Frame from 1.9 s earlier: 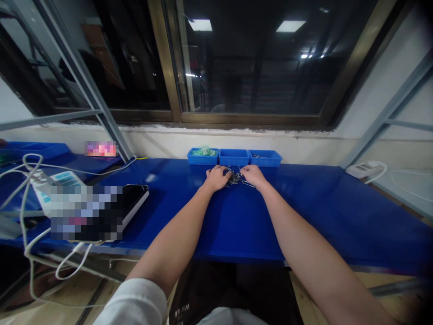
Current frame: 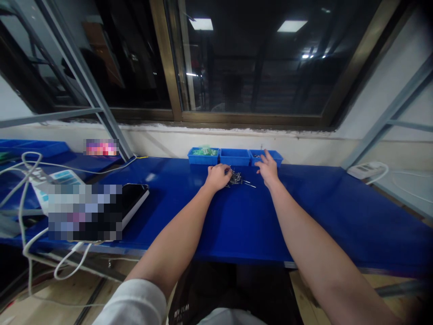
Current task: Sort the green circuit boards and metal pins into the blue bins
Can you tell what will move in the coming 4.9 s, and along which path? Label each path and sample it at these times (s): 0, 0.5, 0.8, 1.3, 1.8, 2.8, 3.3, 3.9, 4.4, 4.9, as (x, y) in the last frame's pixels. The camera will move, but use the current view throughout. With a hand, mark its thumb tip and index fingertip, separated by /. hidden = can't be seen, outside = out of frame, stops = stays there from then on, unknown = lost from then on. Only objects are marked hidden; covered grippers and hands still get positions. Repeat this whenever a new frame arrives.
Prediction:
thin metal pin: hidden hidden (245, 182) (248, 178) (236, 168) (236, 169) (244, 175) hidden hidden hidden
thin metal pin: (250, 185) (250, 185) (250, 185) (250, 185) (250, 185) (250, 185) (250, 185) (250, 185) (250, 186) (237, 172)
left hand: (231, 171)/(231, 170) (228, 172)/(227, 170) (227, 173)/(225, 170) (230, 172)/(231, 171) (236, 171)/(238, 175) (234, 172)/(236, 175) (216, 170)/(218, 168) (216, 172)/(220, 169) (220, 171)/(224, 168) (238, 175)/(236, 178)
right hand: (255, 164)/(261, 152) (249, 172)/(248, 169) (247, 182)/(248, 181) (250, 178)/(251, 179) (237, 173)/(237, 169) (240, 168)/(237, 168) (247, 165)/(245, 167) (249, 169)/(248, 166) (246, 186)/(250, 186) (236, 170)/(239, 170)

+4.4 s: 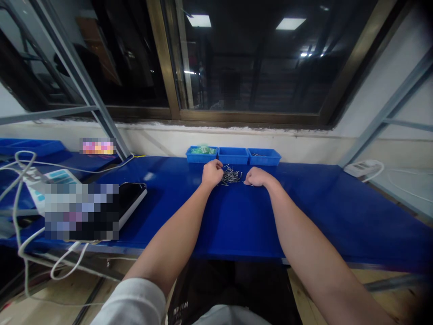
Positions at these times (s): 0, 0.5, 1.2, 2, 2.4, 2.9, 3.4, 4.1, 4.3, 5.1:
thin metal pin: (248, 184) (235, 171) (234, 170) hidden hidden hidden hidden hidden hidden hidden
left hand: (218, 170)/(223, 167) (236, 174)/(234, 176) (235, 172)/(233, 177) (221, 167)/(222, 168) (230, 187)/(219, 166) (238, 179)/(225, 166) (237, 176)/(226, 164) (232, 170)/(233, 170) (234, 170)/(233, 170) (219, 163)/(220, 162)
right hand: (244, 184)/(248, 184) (234, 169)/(237, 168) (236, 167)/(235, 167) (250, 167)/(250, 159) (243, 172)/(242, 170) (241, 173)/(241, 173) (241, 166)/(240, 166) (235, 167)/(236, 168) (237, 166)/(237, 167) (242, 170)/(240, 158)

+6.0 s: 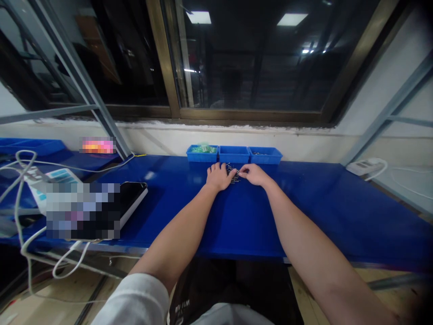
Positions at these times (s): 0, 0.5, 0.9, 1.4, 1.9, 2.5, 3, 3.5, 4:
thin metal pin: hidden hidden hidden hidden hidden hidden (236, 175) (237, 172) (234, 166)
left hand: (235, 170)/(227, 165) (233, 169)/(233, 171) (233, 168)/(233, 171) (226, 161)/(226, 165) (220, 161)/(221, 163) (222, 168)/(224, 170) (225, 170)/(226, 170) (227, 170)/(228, 169) (234, 170)/(233, 174)
right hand: (240, 175)/(239, 175) (237, 167)/(238, 169) (241, 164)/(240, 166) (240, 165)/(244, 174) (241, 167)/(240, 160) (240, 175)/(235, 173) (238, 176)/(236, 176) (239, 171)/(236, 172) (235, 165)/(234, 163)

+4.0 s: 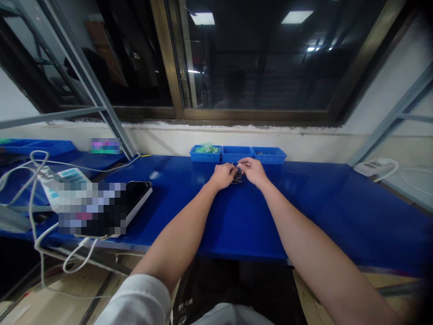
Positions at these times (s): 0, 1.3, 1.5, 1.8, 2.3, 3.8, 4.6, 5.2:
left hand: (238, 170)/(237, 174) (228, 162)/(228, 166) (226, 165)/(228, 167) (230, 170)/(230, 168) (237, 175)/(232, 170) (233, 161)/(233, 166) (223, 160)/(225, 164) (237, 173)/(225, 166)
right hand: (239, 165)/(237, 163) (246, 169)/(242, 165) (246, 170)/(242, 167) (245, 173)/(240, 167) (240, 176)/(239, 174) (240, 167)/(242, 171) (246, 170)/(242, 163) (245, 173)/(239, 171)

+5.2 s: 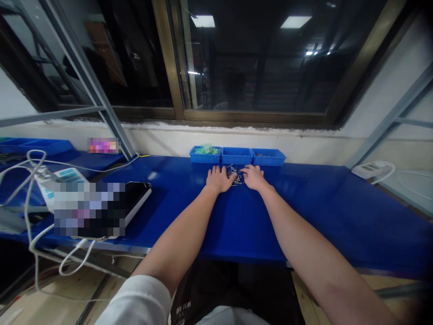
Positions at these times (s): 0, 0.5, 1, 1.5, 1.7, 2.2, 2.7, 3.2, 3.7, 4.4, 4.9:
thin metal pin: hidden (241, 169) (237, 169) (242, 182) (240, 171) hidden hidden hidden hidden hidden hidden
left hand: (236, 174)/(225, 168) (235, 168)/(234, 166) (234, 166)/(235, 170) (225, 160)/(227, 162) (221, 160)/(224, 162) (223, 165)/(224, 165) (232, 174)/(228, 171) (237, 170)/(237, 170) (234, 169)/(235, 172) (226, 164)/(227, 166) (224, 167)/(225, 165)
right hand: (244, 175)/(239, 172) (243, 170)/(240, 170) (239, 169)/(238, 168) (238, 174)/(243, 181) (240, 169)/(239, 169) (246, 171)/(241, 165) (239, 176)/(240, 176) (240, 167)/(242, 171) (239, 170)/(236, 164) (239, 172)/(239, 177) (246, 172)/(241, 163)

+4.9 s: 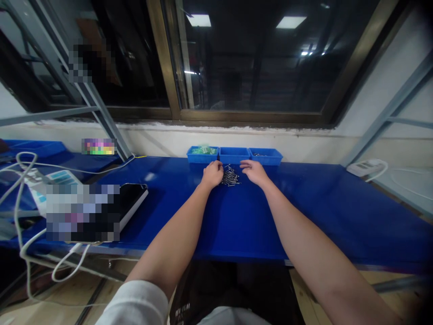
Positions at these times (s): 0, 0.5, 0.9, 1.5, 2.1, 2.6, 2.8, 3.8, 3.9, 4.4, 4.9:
left hand: (222, 167)/(223, 165) (235, 177)/(226, 169) (233, 173)/(226, 169) (235, 172)/(236, 176) (224, 165)/(227, 167) (222, 167)/(224, 166) (223, 169)/(224, 168) (219, 171)/(217, 173) (219, 171)/(217, 173) (233, 171)/(233, 174) (233, 170)/(234, 172)
right hand: (243, 172)/(239, 162) (239, 177)/(235, 175) (239, 176)/(237, 176) (237, 170)/(236, 170) (239, 174)/(237, 177) (244, 169)/(242, 158) (243, 171)/(238, 165) (239, 173)/(236, 173) (238, 173)/(236, 173) (236, 173)/(235, 170) (235, 171)/(234, 167)

